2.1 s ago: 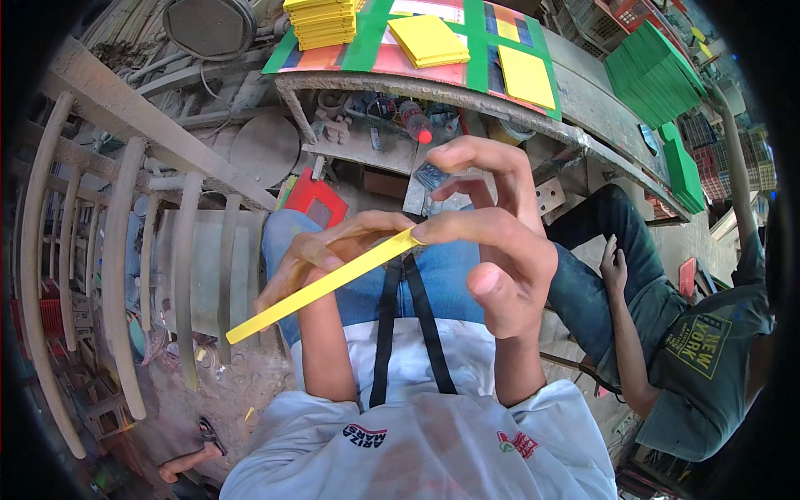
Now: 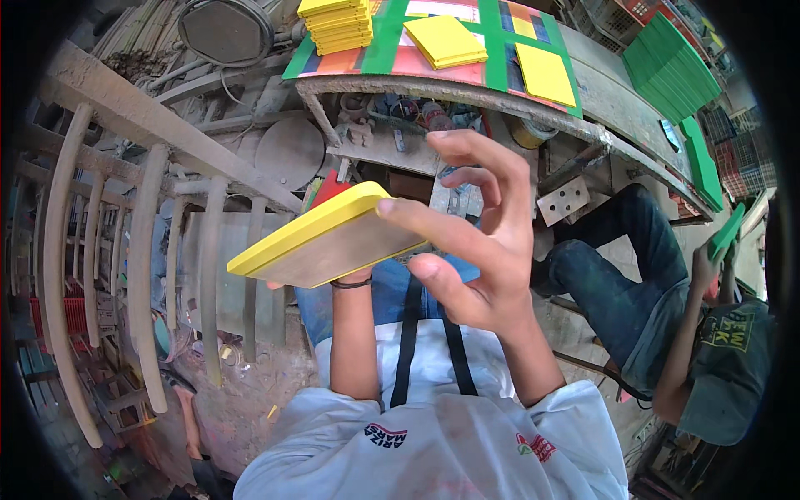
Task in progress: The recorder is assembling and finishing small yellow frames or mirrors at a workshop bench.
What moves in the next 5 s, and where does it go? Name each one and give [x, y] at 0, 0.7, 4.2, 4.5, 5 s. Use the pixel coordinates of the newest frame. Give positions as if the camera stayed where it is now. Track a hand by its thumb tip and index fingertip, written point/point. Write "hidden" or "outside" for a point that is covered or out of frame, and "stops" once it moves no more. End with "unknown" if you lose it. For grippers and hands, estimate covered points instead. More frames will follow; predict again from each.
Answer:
yellow square board: [331, 240] [325, 235] [337, 231] [330, 203] [339, 187]
left hand: [309, 221]/[372, 220] [318, 223]/[382, 218] [317, 221]/[353, 213] [303, 212]/[342, 176] [301, 218]/[342, 153]
right hand: [415, 257]/[398, 202] [467, 213]/[464, 171] [494, 251]/[438, 174] [506, 185]/[492, 172] [488, 208]/[486, 199]

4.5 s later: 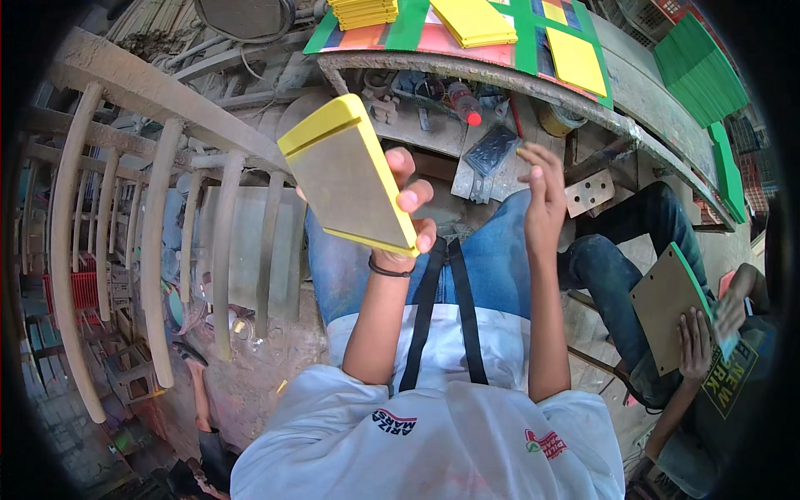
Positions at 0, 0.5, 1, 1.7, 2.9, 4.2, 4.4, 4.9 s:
yellow square board: [348, 177] [359, 161] [367, 149] outside [540, 4] [580, 35] [577, 36] [549, 2]
left hand: [319, 186]/[362, 150] [318, 193]/[363, 126] [290, 188]/[371, 102] outside [552, 24]/outside [557, 79]/[584, 26] [553, 79]/[581, 27] [535, 19]/outside
right hand: [534, 171]/[520, 157] [514, 194]/[511, 184] [515, 187]/[514, 179] [514, 172]/[517, 169] [493, 166]/[496, 164] stops

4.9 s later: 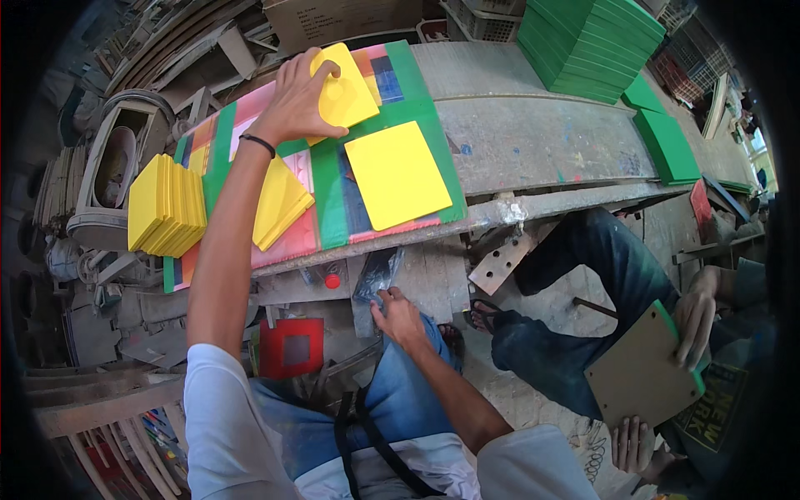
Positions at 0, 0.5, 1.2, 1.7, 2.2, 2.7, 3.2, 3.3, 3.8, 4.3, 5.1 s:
yellow square board: [340, 92] [345, 117] [333, 119] stops
yellow square board: [398, 175] [398, 175] [406, 174] [402, 173] [296, 443] [267, 477] [248, 465] [244, 467] [252, 473] [250, 483] [249, 483]
left hand: [338, 124]/[334, 71] [343, 141]/[342, 93] [412, 212]/[413, 133] [416, 225]/[395, 135] [332, 487]/[265, 367] outside/[240, 413] [262, 496]/[219, 405] [255, 495]/[217, 408] [296, 491]/[219, 429] [307, 498]/[213, 445] [308, 499]/[215, 444]
right hand: [374, 304]/[381, 296] [374, 302]/[381, 293] [376, 299]/[386, 285] [370, 299]/[382, 282] [375, 309]/[380, 287] [409, 315]/[409, 298] outside/[268, 470] outside/[249, 477] outside/[245, 489] outside outside

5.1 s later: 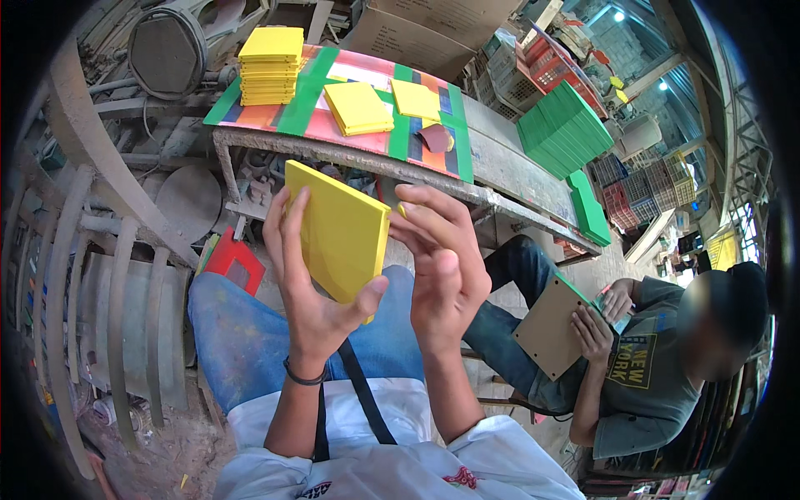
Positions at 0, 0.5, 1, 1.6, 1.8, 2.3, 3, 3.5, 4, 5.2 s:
yellow square board: [338, 236] [342, 239] [345, 240] [341, 242] [343, 239] [335, 235] [324, 230] stops
right hand: [445, 253]/[404, 207] [479, 214]/[409, 206] [481, 216]/[402, 199] [481, 224]/[391, 195] [467, 249]/[390, 200] [464, 252]/[395, 204] [412, 240]/[394, 212] [412, 233]/[394, 208] [405, 238]/[391, 210] [402, 239]/[386, 207]

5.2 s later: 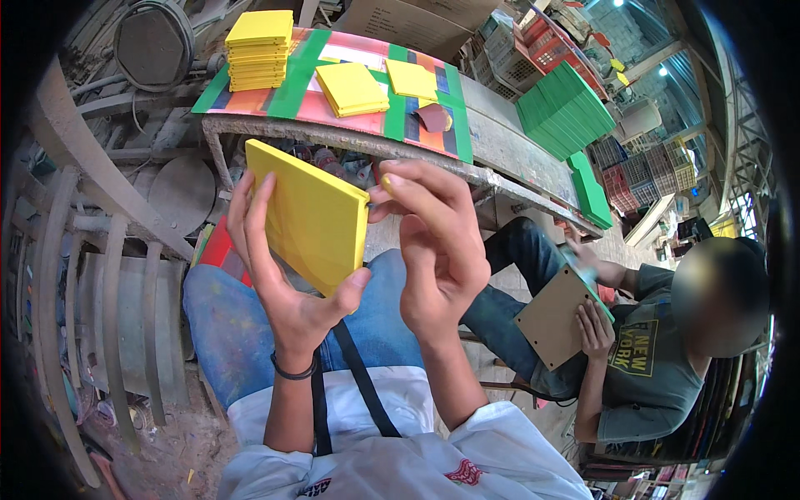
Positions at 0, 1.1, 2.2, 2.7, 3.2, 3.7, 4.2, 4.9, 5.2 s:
yellow square board: [309, 216] [312, 214] [306, 217] [304, 218] [306, 216] [330, 250] [333, 228] [344, 226] [346, 226]
left hand: [371, 269]/[266, 177] [373, 272]/[270, 177] [366, 267]/[264, 176] [357, 269]/[260, 176] [359, 267]/[250, 172] [315, 251]/[278, 186] [333, 248]/[344, 192] [349, 256]/[351, 187] [351, 255]/[355, 189]
right hand: [398, 222]/[379, 187] [397, 214]/[370, 195] [399, 211]/[375, 184] [405, 206]/[386, 177] [353, 267]/[410, 152] [380, 250]/[417, 160] [452, 317]/[411, 215] [475, 307]/[340, 240] [469, 300]/[344, 242]

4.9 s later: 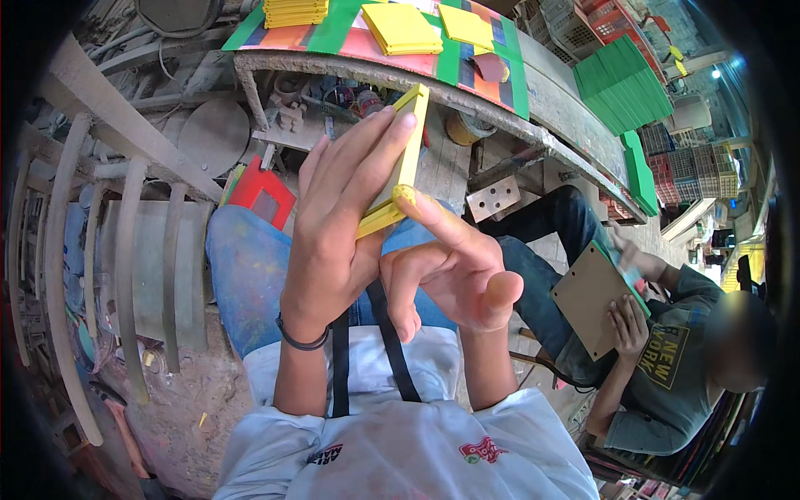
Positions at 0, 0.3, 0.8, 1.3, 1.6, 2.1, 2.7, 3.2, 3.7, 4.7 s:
right hand: [544, 283]/[386, 181] [538, 273]/[390, 184] [526, 283]/[410, 189] [484, 307]/[423, 193] [464, 306]/[421, 200] [460, 290]/[422, 203] [436, 247]/[420, 199] [432, 242]/[422, 203] [422, 241]/[410, 197] [487, 163]/[422, 181]

